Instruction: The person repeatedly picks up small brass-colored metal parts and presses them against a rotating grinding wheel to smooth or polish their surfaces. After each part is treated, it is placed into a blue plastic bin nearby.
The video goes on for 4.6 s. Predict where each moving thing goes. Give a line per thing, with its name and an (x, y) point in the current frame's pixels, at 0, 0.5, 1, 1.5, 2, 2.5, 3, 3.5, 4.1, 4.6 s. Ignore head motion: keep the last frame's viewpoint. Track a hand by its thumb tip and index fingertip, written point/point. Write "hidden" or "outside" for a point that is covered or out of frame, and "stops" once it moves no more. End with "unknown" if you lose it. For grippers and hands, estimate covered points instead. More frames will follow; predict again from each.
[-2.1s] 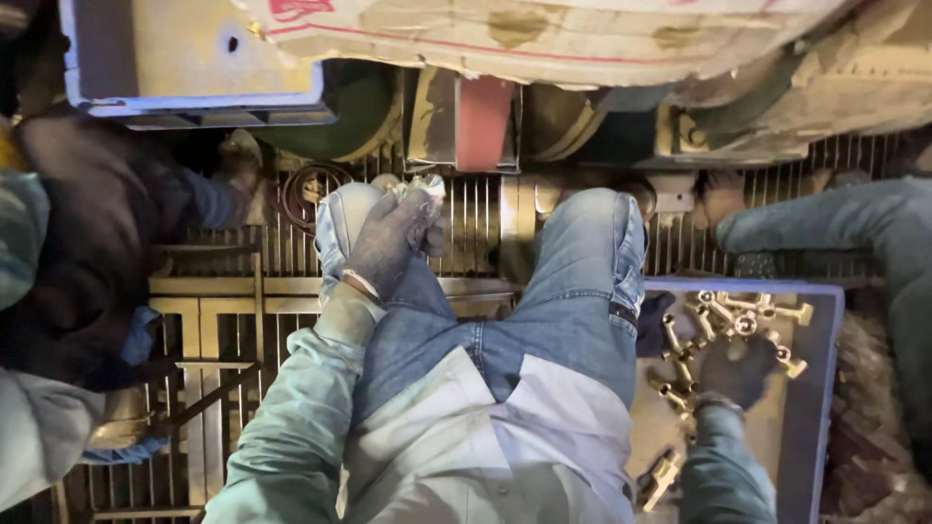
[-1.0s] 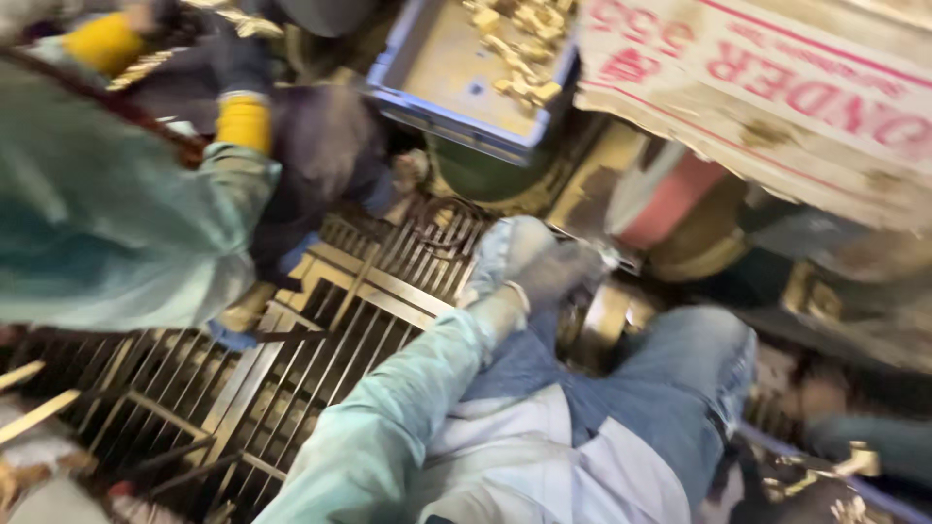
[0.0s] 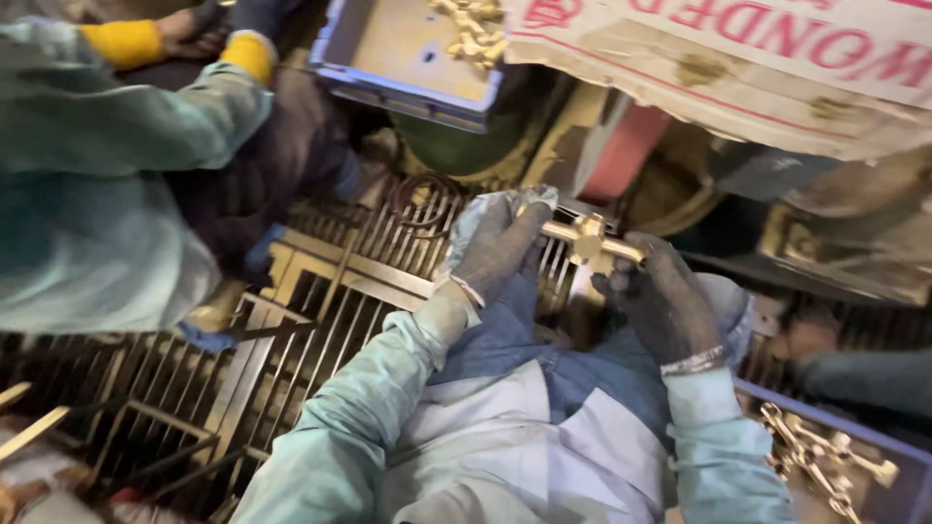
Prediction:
brass cross-shaped faucet body: (587, 239) (610, 228) (608, 232) (608, 233) (590, 234) (572, 216) (567, 217) (567, 218) (610, 233) (605, 230)
small crumpled gray rag: (536, 198) (562, 198) (556, 200) (549, 203) (542, 205) (525, 194) (530, 198) (536, 202) hidden hidden
left hand: (545, 204)/(541, 215) (557, 187)/(570, 204) (567, 199)/(585, 210) (588, 199)/(602, 215) (541, 215)/(548, 219) (530, 202)/(532, 205) (544, 213)/(536, 207) (561, 217)/(540, 203) (561, 186)/(577, 209) (560, 188)/(572, 199)
right hand: (660, 248)/(631, 241) (663, 239)/(645, 235) (649, 241)/(650, 238) (611, 216)/(634, 219) (654, 242)/(636, 239) (628, 214)/(607, 217) (556, 236)/(555, 230) (567, 219)/(558, 216) (660, 246)/(646, 241) (653, 236)/(642, 235)

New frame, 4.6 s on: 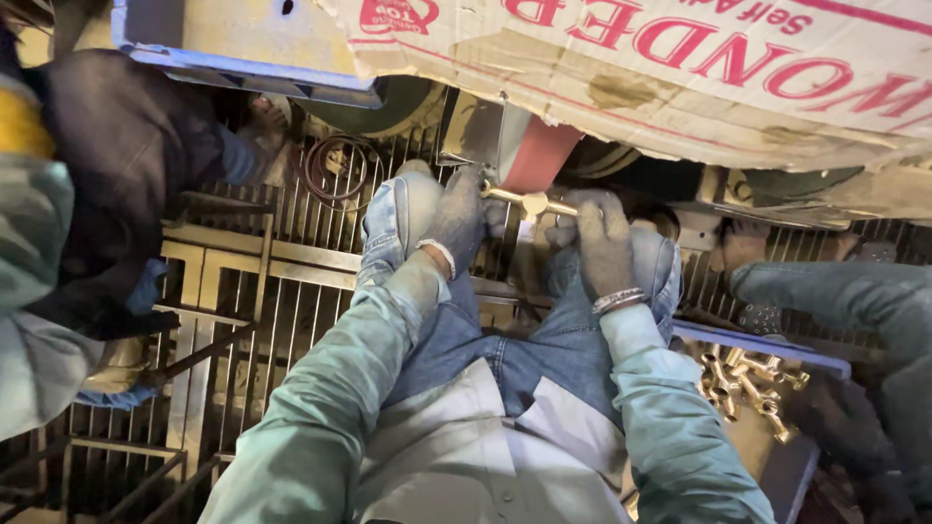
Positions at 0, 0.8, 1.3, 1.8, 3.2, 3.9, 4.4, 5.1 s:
brass cross-shaped faucet body: (534, 204) (542, 204) (547, 203) (533, 249) (489, 188) (489, 187) (496, 245) (545, 230)
small crumpled gray rag: hidden hidden hidden (471, 238) hidden hidden (462, 203) (479, 196)
left hand: (478, 162)/(494, 172) (477, 149)/(496, 176) (495, 173)/(487, 160) (491, 289)/(467, 224) (446, 161)/(446, 175) (442, 159)/(449, 169) (444, 205)/(463, 206) (480, 200)/(490, 210)
right hand: (585, 206)/(573, 203) (573, 176)/(561, 169) (582, 210)/(575, 196) (607, 214)/(566, 211) (532, 225)/(522, 203) (545, 184)/(527, 190) (531, 289)/(545, 242) (602, 226)/(578, 225)

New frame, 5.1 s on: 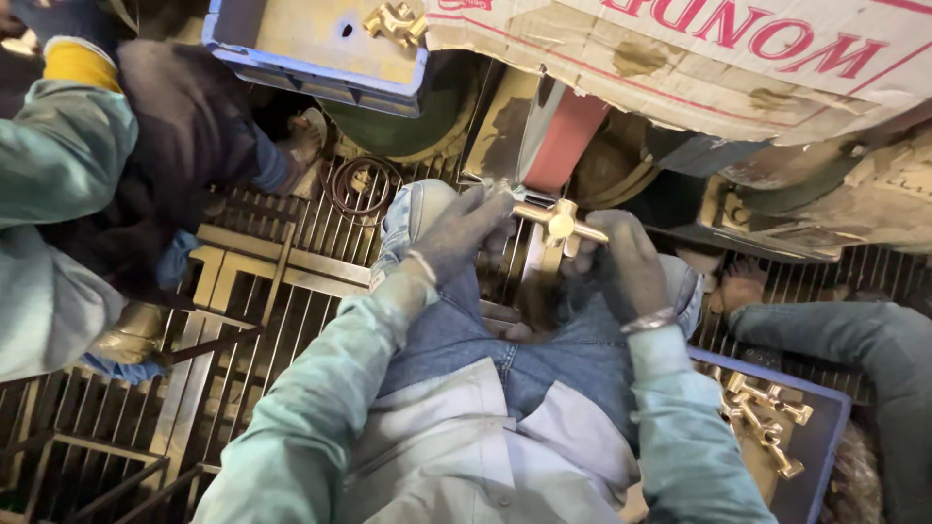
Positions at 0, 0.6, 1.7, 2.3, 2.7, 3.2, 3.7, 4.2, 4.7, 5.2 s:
brass cross-shaped faucet body: (561, 226) (547, 212) (550, 210) (571, 227) (515, 209) (512, 198) (509, 193) (506, 190) (505, 197) (560, 254)
small crumpled gray rag: (502, 191) hidden hidden (513, 197) (455, 187) (458, 176) (453, 167) (462, 170) (471, 172) (496, 217)
left hand: (504, 192)/(511, 206) (502, 170)/(520, 189) (498, 166)/(509, 194) (524, 246)/(509, 183) (468, 197)/(463, 199) (473, 189)/(467, 183) (471, 169)/(470, 177) (469, 151)/(473, 183) (458, 154)/(473, 171) (507, 249)/(504, 212)
right hand: (613, 224)/(591, 224) (598, 215)/(584, 216) (605, 187)/(578, 211) (656, 216)/(606, 210) (575, 197)/(544, 213) (543, 186)/(523, 190) (557, 192)/(538, 196) (559, 187)/(545, 204) (559, 208)/(552, 206) (541, 277)/(568, 234)

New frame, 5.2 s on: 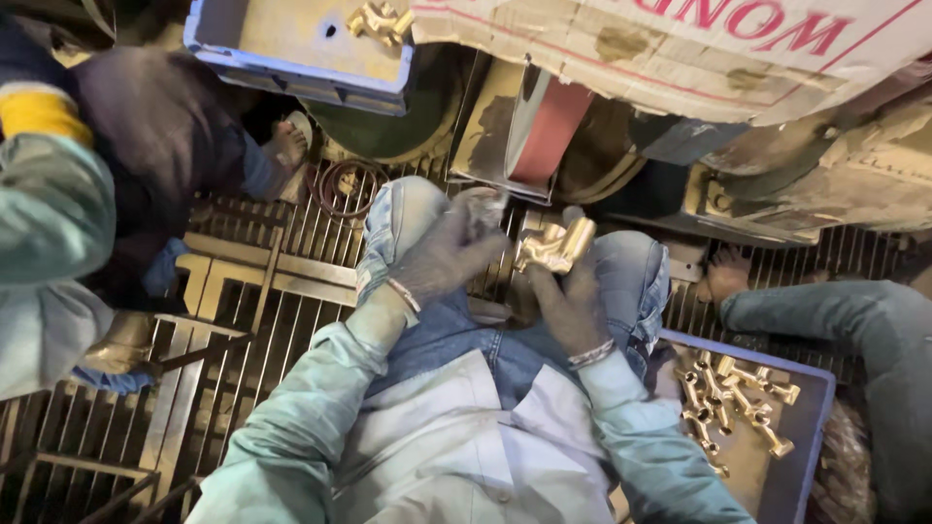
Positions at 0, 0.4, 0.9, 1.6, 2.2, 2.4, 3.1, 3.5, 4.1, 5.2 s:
brass cross-shaped faucet body: (550, 245) (547, 209) (539, 203) (540, 205) (553, 275) (540, 266) (522, 205) stops
small crumpled gray rag: (486, 210) (516, 204) hidden hidden (489, 204) (506, 204) hidden hidden hidden (490, 176)
left hand: (498, 241)/(494, 205) (534, 222)/(534, 212) (529, 205)/(526, 207) (530, 202)/(527, 203) (487, 213)/(499, 217) (501, 206)/(504, 221) (479, 161)/(488, 185) (479, 163)/(487, 182) (474, 160)/(482, 183) (478, 152)/(488, 179)
right hand: (533, 268)/(557, 224) (543, 233)/(551, 196) (537, 209)/(541, 194) (550, 186)/(537, 207) (566, 265)/(540, 253) (573, 244)/(541, 244) (557, 203)/(550, 209) (551, 199)/(549, 204) (546, 196)/(547, 200) (551, 216)/(552, 222)

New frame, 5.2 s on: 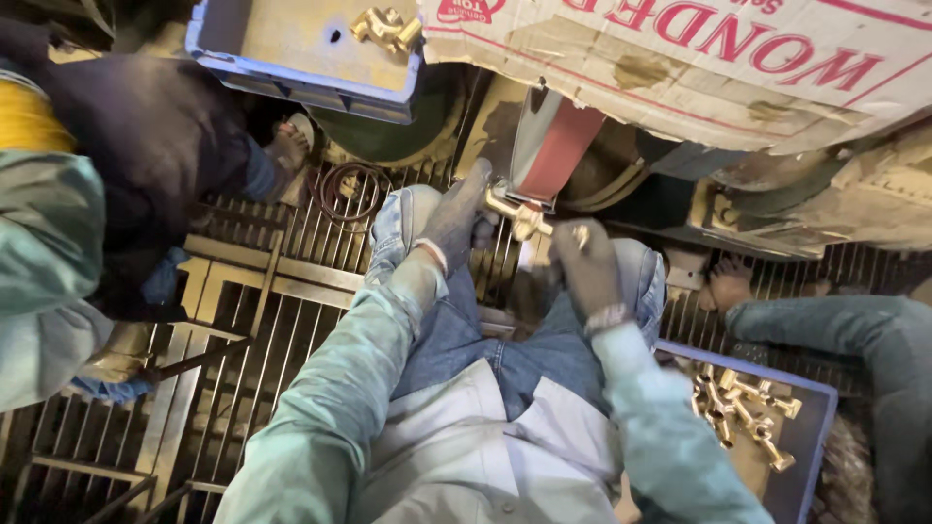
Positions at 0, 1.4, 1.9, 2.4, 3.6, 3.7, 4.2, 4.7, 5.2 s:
brass cross-shaped faucet body: (524, 218) (375, 46) stops
brass cross-shaped faucet body: hidden hidden hidden hidden (668, 348) (628, 334) (554, 246) (546, 217) (543, 224)
small crumpled gray rag: (497, 189) (317, 48) (503, 228) (501, 225) (559, 290) (557, 314) (494, 215) hidden hidden
left hand: (485, 165)/(495, 192) (312, 32)/(311, 21) (510, 235)/(508, 245) (499, 231)/(499, 241) (560, 283)/(564, 301) (562, 284)/(581, 309) (511, 233)/(506, 234) (492, 176)/(501, 200) (499, 194)/(519, 209)
right hand: (558, 230)/(559, 236) (551, 268)/(545, 253) (646, 259)/(653, 241) (746, 492)/(767, 493) (680, 370)/(691, 338) (639, 357)/(653, 316) (617, 259)/(594, 240) (593, 223)/(574, 222) (581, 233)/(586, 230)

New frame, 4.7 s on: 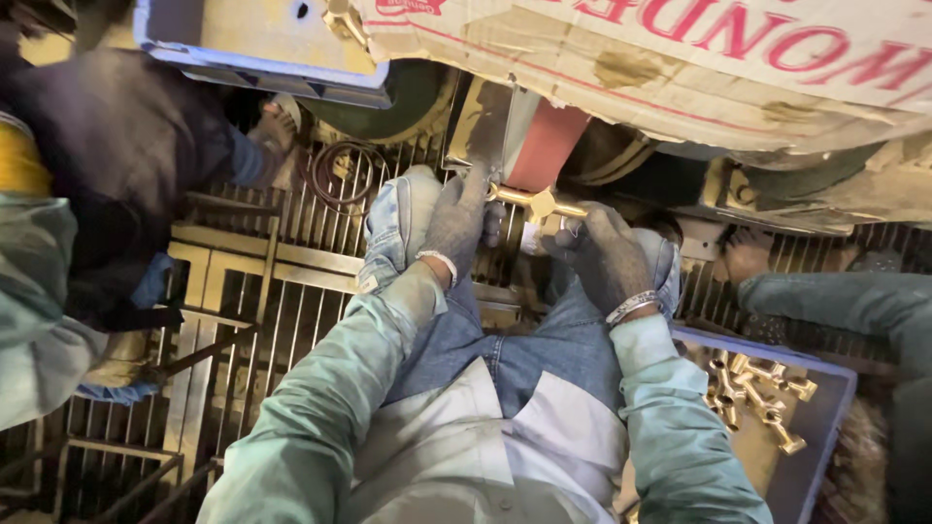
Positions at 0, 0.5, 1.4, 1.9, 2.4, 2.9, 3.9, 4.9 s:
brass cross-shaped faucet body: (542, 205) (539, 211) (548, 223) (501, 196) (500, 199) (492, 198) (539, 207) hidden
small crumpled gray rag: hidden hidden (487, 229) (445, 178) (446, 190) (457, 190) hidden hidden
left hand: (480, 163)/(493, 187) (493, 177)/(515, 193) (481, 186)/(495, 219) (444, 188)/(456, 192) (455, 201)/(457, 203) (481, 206)/(464, 200) (494, 185)/(500, 166) (479, 161)/(495, 179)
right hand: (593, 210)/(573, 208) (579, 224)/(584, 220) (595, 255)/(591, 231) (561, 195)/(547, 195) (508, 220)/(533, 193) (489, 216)/(493, 214) (592, 223)/(583, 213) (554, 227)/(560, 184)

